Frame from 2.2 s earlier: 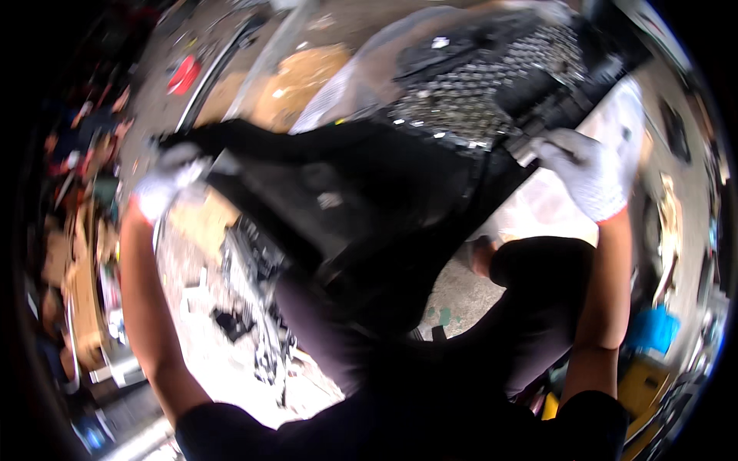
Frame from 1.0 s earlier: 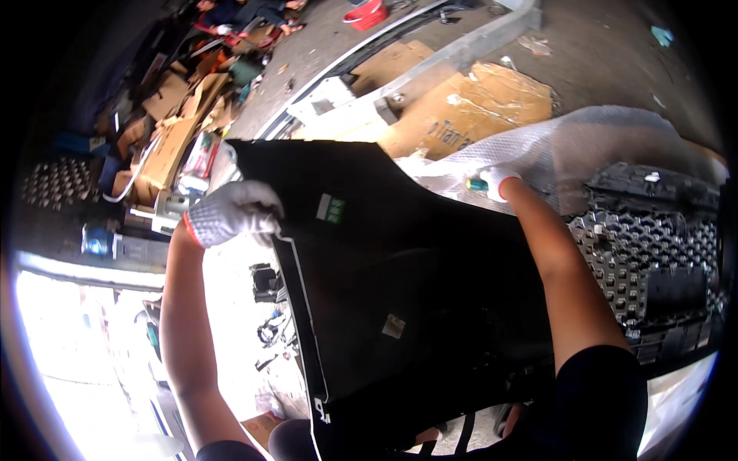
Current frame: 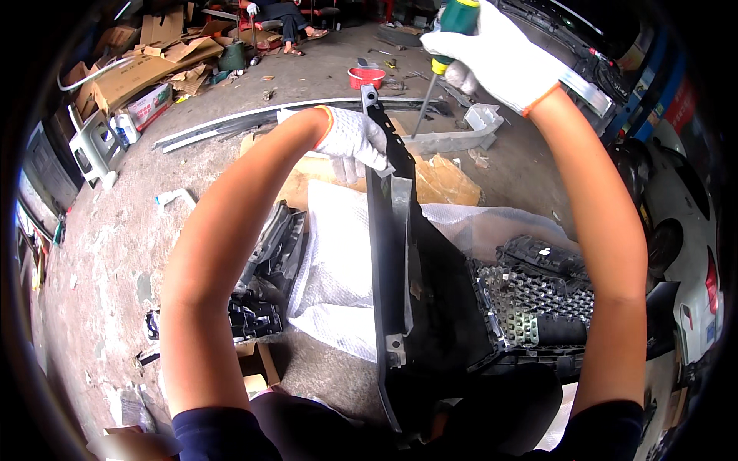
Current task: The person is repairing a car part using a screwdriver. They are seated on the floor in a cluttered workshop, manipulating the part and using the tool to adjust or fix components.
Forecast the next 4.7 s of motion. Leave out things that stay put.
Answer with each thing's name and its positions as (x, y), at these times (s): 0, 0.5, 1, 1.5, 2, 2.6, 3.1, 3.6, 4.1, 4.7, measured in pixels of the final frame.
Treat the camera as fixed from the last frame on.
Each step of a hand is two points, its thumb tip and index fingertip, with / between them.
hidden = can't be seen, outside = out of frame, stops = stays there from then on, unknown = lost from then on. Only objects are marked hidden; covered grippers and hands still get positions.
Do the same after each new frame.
black car bumper with grille: (450, 317) (447, 316) (450, 318) (449, 319) (447, 316) (444, 315) (449, 320) (448, 319) (435, 306) (432, 299)
green and yellow screwdriver: (444, 55) (404, 42) (420, 40) (387, 67) (376, 70) (351, 91) (372, 100) (530, 205) (436, 215) (489, 251)
left hand: (387, 169)/(377, 165) (387, 167)/(377, 161) (403, 137)/(383, 142) (404, 120)/(379, 150) (395, 122)/(374, 151) (385, 146)/(374, 161) (377, 152)/(376, 154) (388, 156)/(382, 150) (375, 159)/(351, 128) (381, 185)/(359, 151)
right hand: (431, 42)/(443, 34) (394, 16)/outside (404, 2)/outside (375, 33)/outside (366, 36)/outside (330, 45)/(348, 4) (361, 38)/outside (521, 196)/(518, 177) (398, 203)/(403, 189) (464, 220)/(472, 225)

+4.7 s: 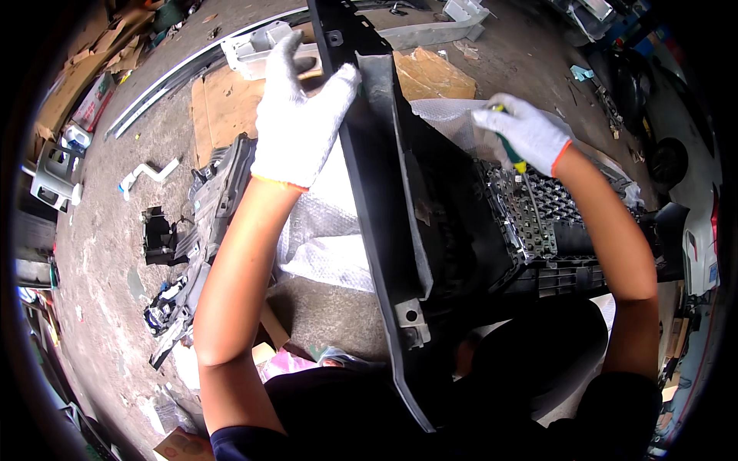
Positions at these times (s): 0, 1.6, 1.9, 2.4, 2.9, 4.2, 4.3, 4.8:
black car bumper with grille: (450, 230) (438, 232) (438, 233) (430, 232) (427, 235) (464, 219) (456, 217) (409, 174)
green and yellow screwdriver: (515, 158) (481, 178) (481, 181) (478, 184) (471, 189) (484, 163) (503, 190) (456, 26)
left hand: (353, 80)/(312, 42) (367, 182)/(387, 166) (369, 179)/(388, 158) (364, 176)/(382, 156) (366, 171)/(382, 155) (388, 166)/(356, 98) (391, 169)/(338, 93) (401, 261)/(361, 165)
right hand: (477, 117)/(485, 124) (474, 132)/(464, 141) (473, 134)/(461, 144) (470, 137)/(458, 148) (460, 147)/(453, 157) (483, 165)/(480, 154) (481, 191)/(478, 179) outside

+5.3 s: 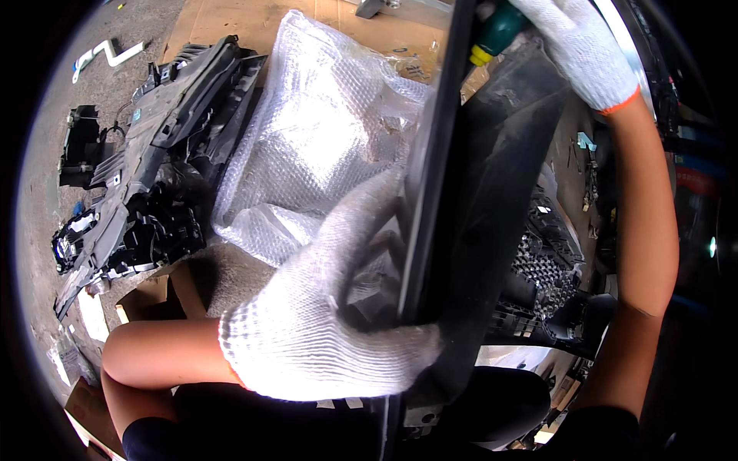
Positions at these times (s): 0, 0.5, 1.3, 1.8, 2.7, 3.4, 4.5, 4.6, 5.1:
black car bumper with grille: (473, 236) (466, 234) (457, 209) (477, 222) (475, 232) (452, 283) (451, 252) (455, 251) (440, 219)
green and yellow screwdriver: (487, 48) (456, 67) (442, 44) (464, 50) (602, 43) hidden hidden hidden hidden
left hand: (410, 356)/(402, 175) (386, 360)/(383, 199) (388, 357)/(383, 185) (378, 356)/(374, 186) (404, 355)/(393, 193) (427, 327)/(405, 217) (455, 324)/(433, 252) (454, 323)/(432, 255) (457, 309)/(429, 247)
right hand: outside/(505, 2) (452, 11)/(454, 7) (433, 86)/(417, 62) (454, 96)/(454, 88) (571, 46)/(569, 49) (536, 237)/(532, 214) (451, 207)/(463, 198) (450, 206)/(463, 198) (444, 203)/(459, 195)

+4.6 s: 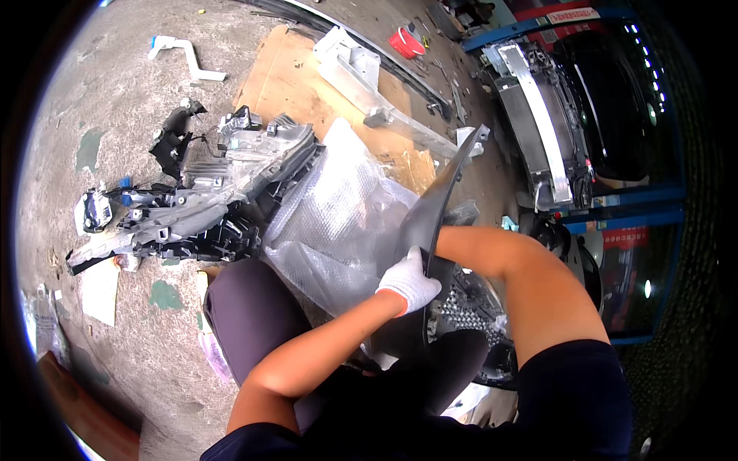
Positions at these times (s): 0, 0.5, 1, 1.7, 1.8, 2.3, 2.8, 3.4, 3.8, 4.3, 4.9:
black car bumper with grille: (427, 254) (421, 242) (426, 253) (422, 267) (421, 263) (420, 264) (435, 285) (423, 272) (425, 264) (430, 257) (433, 266)
green and yellow screwdriver: hidden hidden hidden hidden hidden hidden (433, 281) (433, 281) (433, 281) (408, 299) (517, 225)
left hand: (429, 279)/(416, 258) (429, 275)/(414, 256) (430, 281)/(415, 255) (424, 282)/(408, 249) (423, 280)/(408, 248) (419, 278)/(406, 250) (407, 280)/(405, 247) (405, 282)/(406, 243) (408, 283)/(405, 240) stops
right hand: (415, 247)/(420, 245) (412, 245)/(418, 243) (410, 248)/(416, 246) (406, 245)/(413, 244) (406, 245)/(413, 244) (409, 246)/(416, 245) (432, 230)/(439, 229) (430, 219)/(434, 218) (477, 211)/(477, 211) (406, 279)/(415, 271) (529, 224)/(530, 220)

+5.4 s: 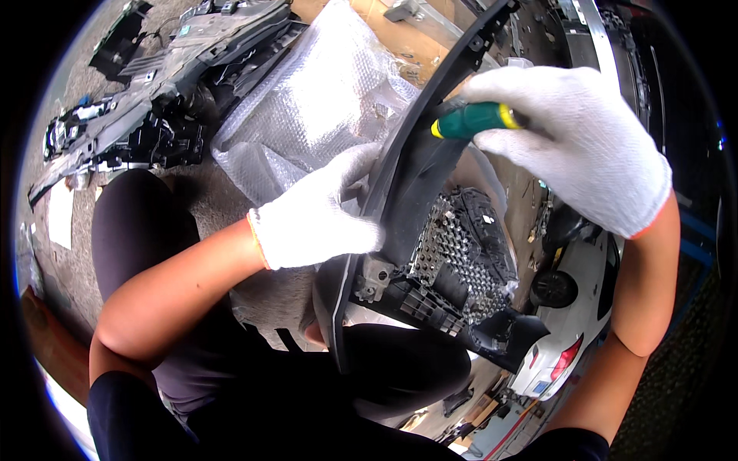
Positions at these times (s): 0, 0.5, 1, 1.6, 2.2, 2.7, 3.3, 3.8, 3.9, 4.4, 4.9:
black car bumper with grille: (415, 219) (419, 214) (412, 210) (413, 212) (414, 212) (413, 211) (412, 200) (415, 194) (416, 188) (429, 183) (402, 172)
green and yellow screwdriver: (461, 122) (431, 142) hidden hidden hidden (421, 140) (434, 123) (480, 116) (486, 113) (602, 160) (545, 218)
left hand: (374, 240)/(384, 157) (375, 243)/(380, 162) (375, 236)/(372, 161) (377, 242)/(376, 158) (376, 243)/(380, 162) (384, 233)/(377, 157) (388, 238)/(375, 158) (368, 262)/(366, 159) (369, 264)/(373, 158) (370, 278)/(366, 170) (378, 247)/(370, 145)
right hand: (499, 139)/(476, 97) (452, 147)/(440, 124) (444, 148)/(443, 145) (443, 142)/(434, 137) (456, 147)/(444, 142) (439, 142)/(433, 132) (456, 129)/(442, 109) (552, 128)/(553, 73) (577, 129)/(583, 79) (669, 226)/(662, 181) (600, 224)/(581, 209)

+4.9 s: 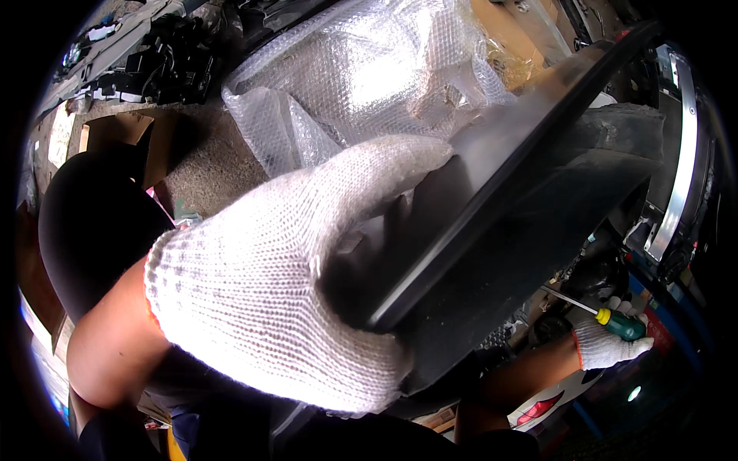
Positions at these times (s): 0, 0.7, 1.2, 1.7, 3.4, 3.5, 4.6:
black car bumper with grille: (502, 248) (502, 298) (473, 306) (471, 318) (479, 294) (481, 294) (468, 307)
green and yellow screwdriver: (607, 317) (587, 300) (584, 295) hidden hidden hidden hidden
left hand: (393, 386)/(449, 152) (402, 395)/(452, 198) (363, 365)/(376, 265) (346, 349)/(347, 292) outside/(241, 395) outside/(242, 396) outside/(259, 411)
right hand: (649, 339)/(639, 312) (641, 326)/(629, 301) (628, 319)/(619, 291) (623, 277)/(619, 264) (544, 337)/(562, 325) (547, 337)/(564, 326) (549, 356)/(564, 358)

